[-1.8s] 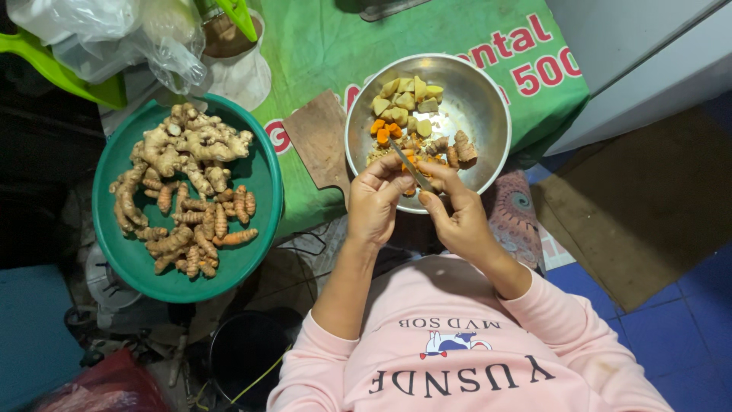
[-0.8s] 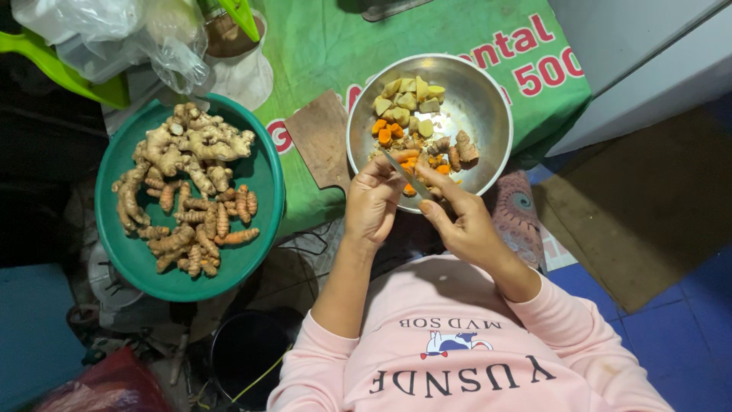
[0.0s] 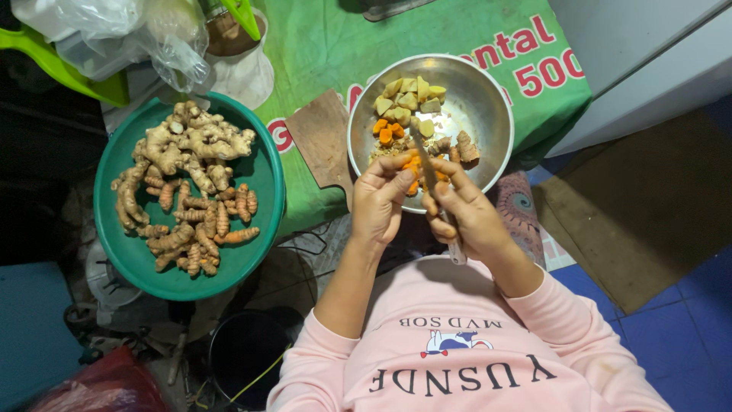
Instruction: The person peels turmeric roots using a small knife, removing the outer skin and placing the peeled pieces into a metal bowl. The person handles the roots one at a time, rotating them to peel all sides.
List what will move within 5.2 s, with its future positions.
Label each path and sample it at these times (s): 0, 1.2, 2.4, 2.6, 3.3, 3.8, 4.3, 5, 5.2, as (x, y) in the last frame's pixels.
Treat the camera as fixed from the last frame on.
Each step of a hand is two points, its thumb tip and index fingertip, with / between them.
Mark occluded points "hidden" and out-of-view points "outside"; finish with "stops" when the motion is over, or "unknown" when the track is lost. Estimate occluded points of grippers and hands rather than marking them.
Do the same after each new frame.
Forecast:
left hand: (408, 173)/(404, 158) (408, 181)/(404, 169) (408, 172)/(408, 157) (409, 177)/(408, 161) (412, 178)/(408, 157) (409, 179)/(407, 162) (408, 179)/(400, 161) (415, 179)/(406, 175) (415, 179)/(406, 173)
right hand: (442, 190)/(429, 167) (428, 202)/(423, 168) (441, 193)/(432, 160) (427, 201)/(423, 165) (446, 177)/(441, 170) (436, 194)/(426, 164) (429, 201)/(429, 159) (427, 194)/(423, 159) (436, 194)/(429, 160)

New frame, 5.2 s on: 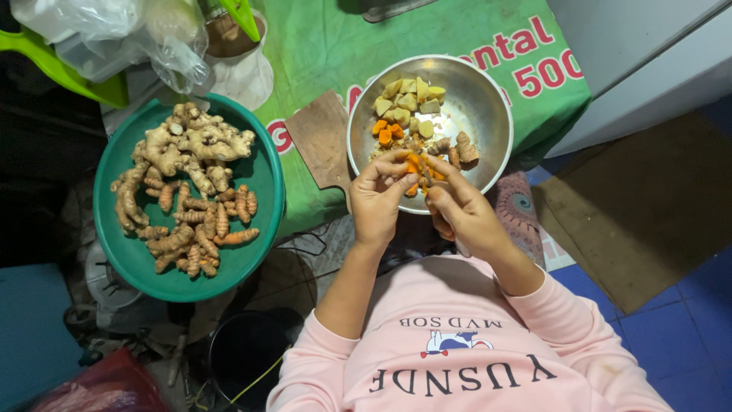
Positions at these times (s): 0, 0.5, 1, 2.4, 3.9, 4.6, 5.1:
small paring knife: (430, 187) (443, 168) (420, 182) (461, 151) (444, 145) (441, 150) (439, 152)
orange turmeric piece: (412, 165) (410, 162) (412, 163) (396, 127) hidden hidden (402, 127)
left hand: (413, 178)/(404, 172) (401, 169)/(407, 150) (401, 174)/(402, 159) (393, 150)/(388, 120) (393, 147)/(400, 126) (389, 150)/(399, 131) (396, 154)/(408, 143)
right hand: (434, 192)/(427, 159) (451, 180)/(443, 155) (426, 201)/(423, 163) (462, 156)/(456, 149) (443, 144)/(439, 138) (441, 151)/(437, 146) (436, 151)/(431, 145)

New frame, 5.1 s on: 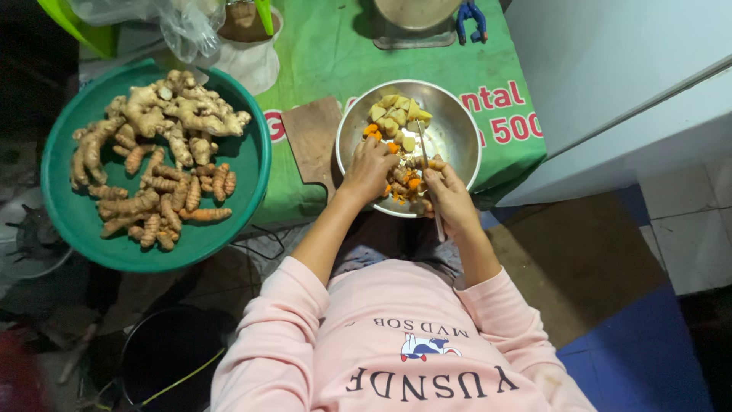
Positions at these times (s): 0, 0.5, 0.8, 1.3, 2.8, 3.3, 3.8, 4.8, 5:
small paring knife: (428, 172) (442, 173) (443, 175) (436, 178) (431, 179) (431, 176) (448, 172) (435, 177) (431, 176)
stubby turmeric root piece: hidden (402, 154) (411, 157) (418, 155) (419, 161) (421, 166) (424, 162) (417, 158) (416, 159)
left hand: (384, 167)/(398, 160) (397, 165)/(389, 149) (413, 164)/(412, 144) (416, 168)/(418, 142) (418, 170)/(419, 149) (419, 176)/(419, 155) (417, 168)/(420, 147) stops
right hand: (426, 170)/(422, 164) (446, 172)/(443, 148) (445, 181)/(440, 155) (438, 193)/(442, 155) (431, 196)/(429, 164) (433, 193)/(432, 161) (457, 180)/(439, 166) (434, 192)/(435, 158) (433, 193)/(433, 163)

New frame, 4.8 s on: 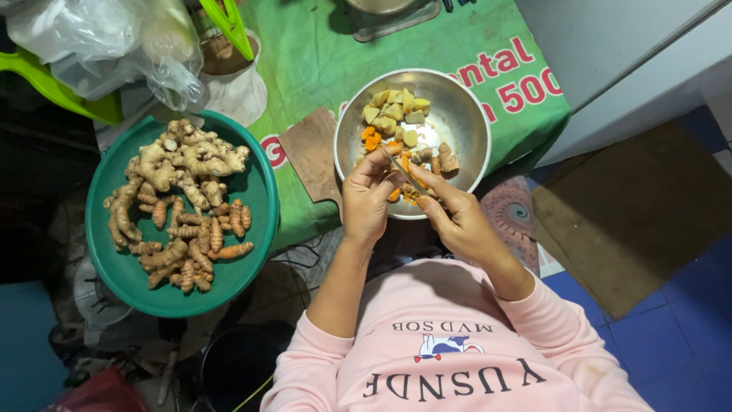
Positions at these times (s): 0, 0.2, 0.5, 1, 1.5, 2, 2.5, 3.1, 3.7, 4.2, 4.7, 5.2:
small paring knife: (416, 184) (413, 184) (420, 179) (415, 184) (422, 189) (413, 178) (432, 165) (418, 172) (408, 181) (410, 182) (414, 183) (423, 177)
right hand: (419, 200)/(412, 165) (419, 200)/(412, 170) (423, 193)/(419, 166) (419, 200)/(411, 169) (428, 204)/(418, 169) (417, 196)/(415, 172) (440, 160)/(424, 152) (420, 183)/(412, 158) (414, 199)/(406, 166) (414, 199)/(407, 161) (416, 198)/(411, 162) (429, 181)/(418, 162)

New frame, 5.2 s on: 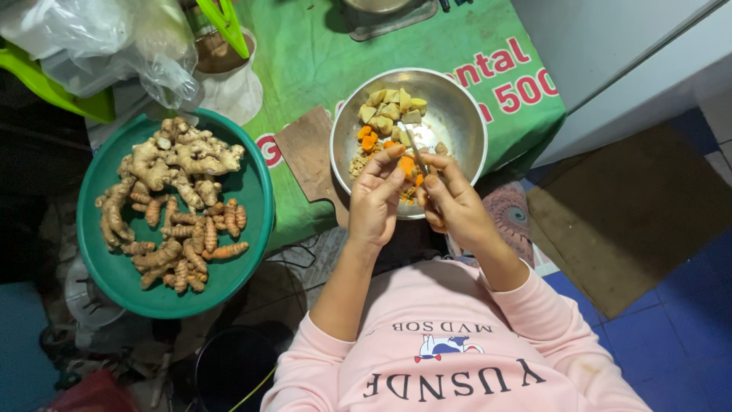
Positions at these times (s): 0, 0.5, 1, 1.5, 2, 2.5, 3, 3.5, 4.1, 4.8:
small paring knife: (426, 176) (426, 176) (410, 182) (413, 176) (411, 179) (431, 172) (410, 179) (420, 176) (427, 174) (428, 174)
right hand: (431, 179)/(421, 160) (431, 179)/(426, 167) (414, 201)/(410, 162) (414, 190)/(413, 162) (413, 193)/(413, 164) (440, 171)/(424, 164) (414, 194)/(412, 158) (425, 180)/(417, 164) (434, 176)/(428, 171) (433, 182)/(423, 161)

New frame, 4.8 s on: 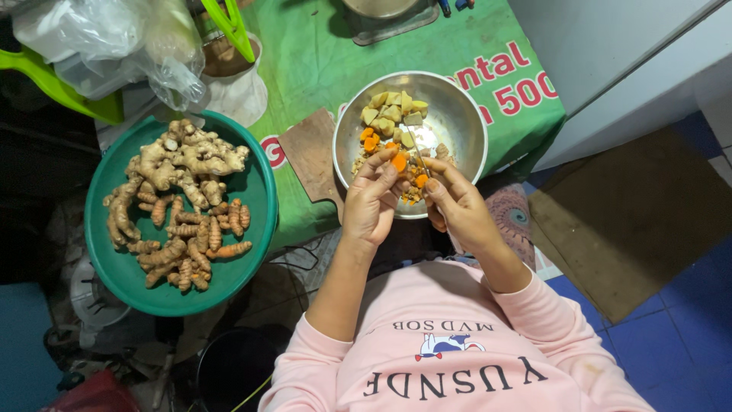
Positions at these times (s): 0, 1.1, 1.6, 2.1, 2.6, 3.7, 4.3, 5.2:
small paring knife: (427, 174) (411, 191) (424, 187) (411, 192) (408, 189) (412, 188) (409, 179) (414, 185)
stubby turmeric root piece: (399, 161) (392, 171) (398, 172) (393, 169) (389, 172) (394, 174) (396, 179) (391, 163)
left hand: (391, 168)/(392, 151) (396, 184)/(391, 159) (403, 183)/(396, 158) (393, 185)/(389, 157) (395, 183)/(391, 159) (401, 183)/(396, 161) (401, 184)/(395, 161) (386, 173)/(389, 153)
right hand: (432, 182)/(422, 161) (415, 207)/(409, 172) (432, 193)/(419, 171) (418, 209)/(408, 174) (412, 205)/(405, 175) (414, 203)/(408, 173) (410, 193)/(410, 170) (419, 194)/(412, 160)

